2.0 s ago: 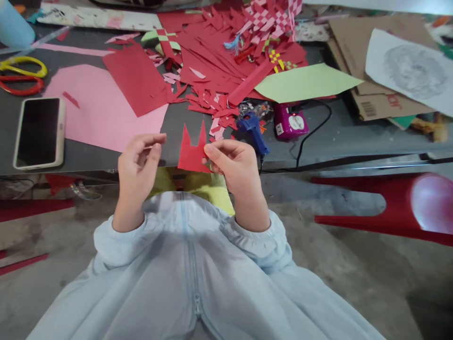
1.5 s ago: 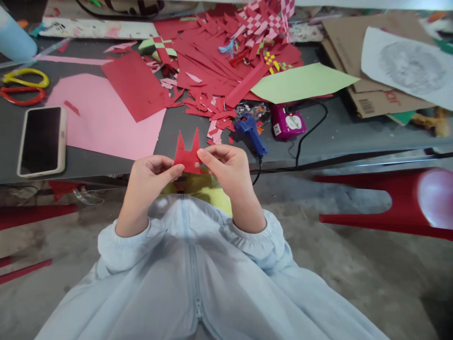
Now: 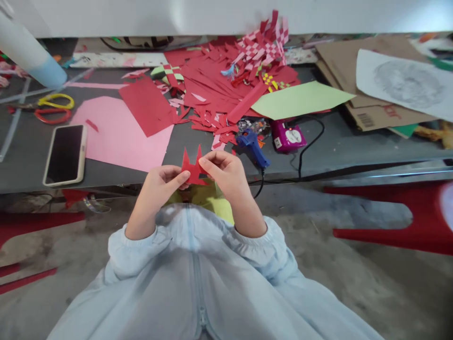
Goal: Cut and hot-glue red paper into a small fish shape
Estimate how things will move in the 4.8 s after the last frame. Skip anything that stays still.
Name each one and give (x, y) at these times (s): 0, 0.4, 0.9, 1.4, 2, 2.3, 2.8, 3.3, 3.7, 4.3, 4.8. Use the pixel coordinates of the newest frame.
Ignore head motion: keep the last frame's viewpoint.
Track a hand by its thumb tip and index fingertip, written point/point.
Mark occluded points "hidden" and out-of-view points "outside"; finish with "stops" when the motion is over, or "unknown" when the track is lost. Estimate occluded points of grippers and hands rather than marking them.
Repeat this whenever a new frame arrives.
red paper fish cutout: (192, 172) (176, 161) (147, 132) (133, 109) (134, 114) (133, 115) (141, 126) (145, 132) (142, 127) (146, 129) (130, 118)
left hand: (192, 174)/(188, 181) (176, 160)/(173, 168) (126, 116)/(139, 144) (122, 107)/(123, 125) (127, 117)/(126, 129) (123, 118)/(123, 130) (131, 127)/(130, 140) (136, 132)/(134, 144) (135, 128)/(133, 141) (139, 131)/(137, 143) (122, 121)/(124, 132)
right hand: (197, 159)/(201, 166) (177, 160)/(184, 159) (161, 132)/(149, 136) (162, 98)/(157, 99) (132, 91)/(143, 104) (154, 73)/(163, 88) (143, 107)/(138, 109) (136, 110)/(137, 119) (151, 85)/(150, 93) (146, 99)/(146, 109) (168, 92)/(169, 102)

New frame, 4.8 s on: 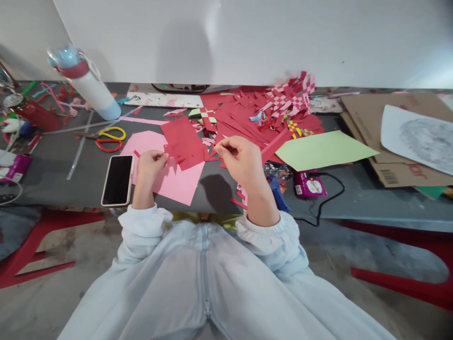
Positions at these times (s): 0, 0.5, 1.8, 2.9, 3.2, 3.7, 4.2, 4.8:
red paper fish cutout: (174, 152) (160, 157) stops
left hand: (169, 156)/(168, 163) (149, 160)/(151, 156) (159, 172)/(163, 162) (205, 210)/(210, 208) (206, 227)/(210, 224) (210, 256)/(214, 244) (208, 267)/(219, 251) (210, 259)/(210, 255)
right hand: (217, 148)/(216, 153) (204, 157)/(202, 161) (198, 169)/(198, 172) (201, 200)/(196, 203) (204, 214)/(196, 213) (212, 236)/(198, 230) (224, 245)/(215, 241) (236, 230)/(231, 230)

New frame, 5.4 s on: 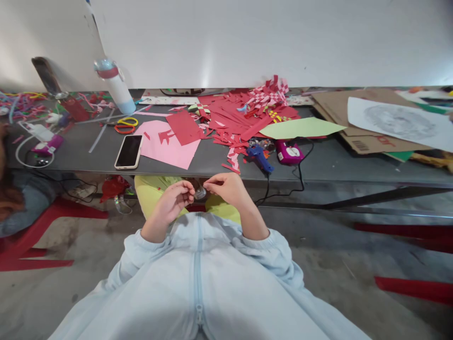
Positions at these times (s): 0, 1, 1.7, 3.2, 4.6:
rectangular red paper sheet: (184, 127) (184, 127) (185, 127) (189, 123) (195, 144)
left hand: (190, 192)/(189, 190) (180, 164)/(183, 162) (190, 146)/(190, 145) (183, 134)/(183, 130) (181, 133)/(181, 128)
right hand: (205, 185)/(203, 186) (199, 178)/(211, 190) (206, 154)/(213, 168) (205, 155)/(212, 168) (215, 160)/(216, 157)

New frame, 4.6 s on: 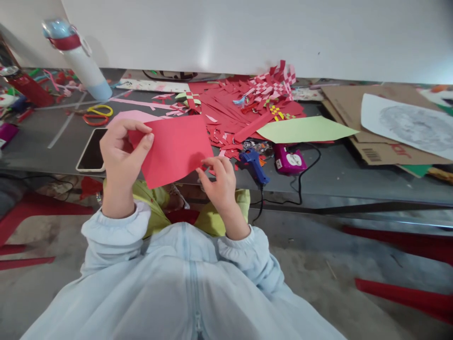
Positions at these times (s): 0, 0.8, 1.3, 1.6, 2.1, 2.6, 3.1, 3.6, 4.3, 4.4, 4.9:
rectangular red paper sheet: (173, 149) (171, 164) (172, 159) (170, 159) (169, 155) (166, 160) (165, 159) (165, 155) (164, 153) stops
left hand: (150, 137)/(148, 131) (139, 158)/(144, 153) (146, 157)/(149, 152) (146, 157)/(148, 151) (147, 150)/(145, 138) (148, 175)/(153, 171) (164, 182)/(165, 181) (167, 174)/(166, 175) (170, 190)/(163, 170) stops
right hand: (198, 169)/(200, 165) (219, 145)/(214, 143) (178, 181)/(178, 169) (176, 174)/(174, 178) (178, 170)/(173, 174) (174, 179)/(174, 181) (170, 180)/(173, 181) (171, 172)/(174, 174) (172, 168)/(177, 173) (172, 169)/(177, 172) (165, 170)/(170, 174)

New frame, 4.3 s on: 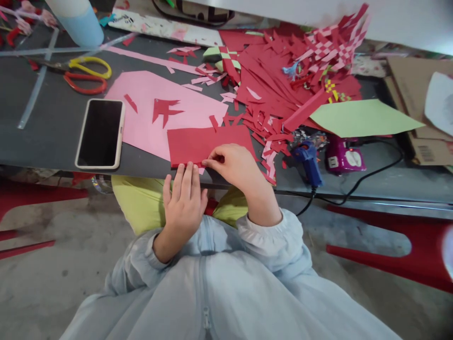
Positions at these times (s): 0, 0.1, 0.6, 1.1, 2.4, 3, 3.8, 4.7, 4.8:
left hand: (203, 190)/(198, 165) (203, 190)/(196, 164) (201, 193)/(196, 168) (196, 192)/(192, 168) (190, 192)/(188, 170) (190, 188)/(185, 168) (190, 185)/(185, 167) (187, 189)/(180, 169) (187, 188)/(181, 169)
right hand: (202, 160)/(207, 165) (202, 161)/(208, 165) (194, 162)/(200, 168) (194, 163)/(200, 167) (188, 164)/(193, 168) (203, 161)/(207, 167) (201, 163)/(206, 167) stops

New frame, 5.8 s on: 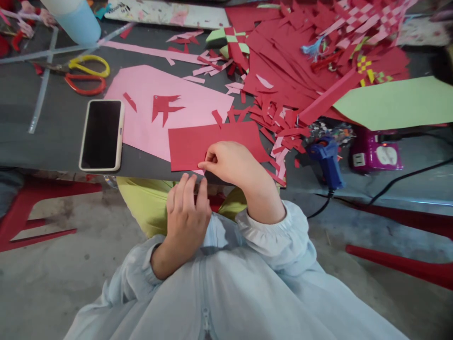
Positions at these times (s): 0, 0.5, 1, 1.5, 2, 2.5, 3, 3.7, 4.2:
rectangular red paper sheet: (214, 141) (215, 141) (215, 143) (215, 143) (214, 143) (215, 144) (215, 143) (213, 145) (207, 147)
left hand: (203, 200)/(204, 180) (198, 191)/(189, 170) (197, 190)/(195, 170) (198, 188)/(196, 169) (213, 191)/(211, 167) (207, 188)/(197, 167) (210, 190)/(211, 166) (216, 190)/(204, 166) (211, 191)/(212, 168)
right hand: (200, 163)/(206, 167) (200, 163)/(206, 167) (209, 162)/(214, 167) (218, 161)/(223, 167) (219, 161)/(223, 166) (220, 161)/(226, 167) (224, 161)/(231, 167) (219, 163)/(226, 170) (233, 166)/(238, 173)

